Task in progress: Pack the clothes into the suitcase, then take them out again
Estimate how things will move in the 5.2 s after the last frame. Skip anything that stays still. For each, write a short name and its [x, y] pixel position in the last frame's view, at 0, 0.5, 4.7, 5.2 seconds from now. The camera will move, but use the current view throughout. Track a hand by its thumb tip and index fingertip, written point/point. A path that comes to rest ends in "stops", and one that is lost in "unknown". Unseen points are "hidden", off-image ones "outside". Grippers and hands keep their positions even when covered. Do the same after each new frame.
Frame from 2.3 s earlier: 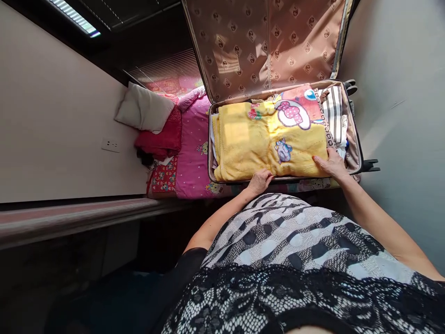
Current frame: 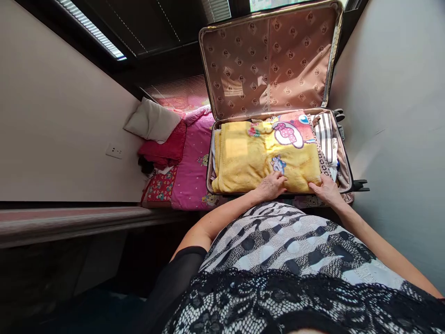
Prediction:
yellow cartoon blanket: [268, 156] [261, 152] [149, 177] [149, 177]
left hand: [284, 190]/[286, 183] [293, 171]/[293, 163] [223, 148]/[218, 139] [233, 143]/[229, 128]
right hand: [309, 184]/[312, 183] [292, 170]/[293, 168] [297, 146]/[306, 139] [296, 166]/[302, 156]

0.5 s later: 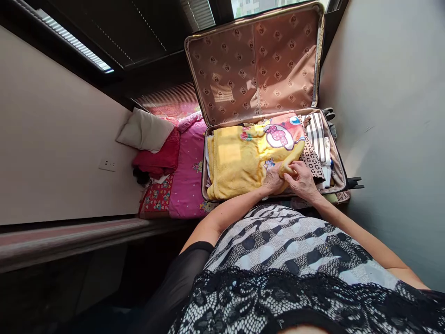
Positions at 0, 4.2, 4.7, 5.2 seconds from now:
yellow cartoon blanket: [254, 158] [143, 189] stops
left hand: [288, 173]/[288, 165] [217, 153]/[212, 145] [227, 148]/[223, 133] [231, 155]/[235, 151]
right hand: [286, 174]/[287, 171] [291, 147]/[299, 140] [291, 167]/[296, 156] [289, 166]/[297, 156]

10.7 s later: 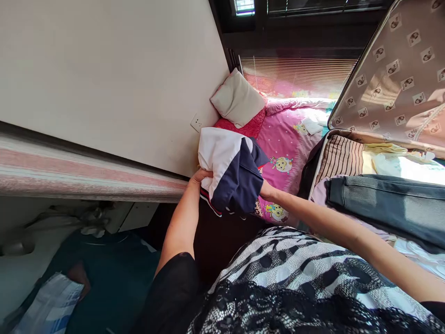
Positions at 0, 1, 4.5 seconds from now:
dark gray folded trousers: [389, 206] [383, 200] [299, 187]
mauve garment: [323, 197] [323, 197] [377, 216]
right hand: [247, 180]/[245, 176] [419, 209]/[431, 207] outside

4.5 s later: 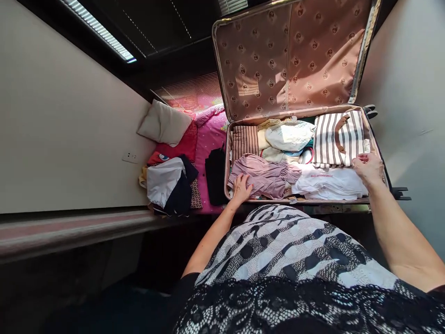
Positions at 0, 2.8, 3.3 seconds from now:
mauve garment: [264, 176] [204, 146] [209, 147]
left hand: [254, 185]/[250, 174] [208, 156]/[205, 153] [251, 174]/[254, 173]
right hand: [353, 158]/[356, 154] [345, 176]/[354, 173] [338, 176]/[345, 175]

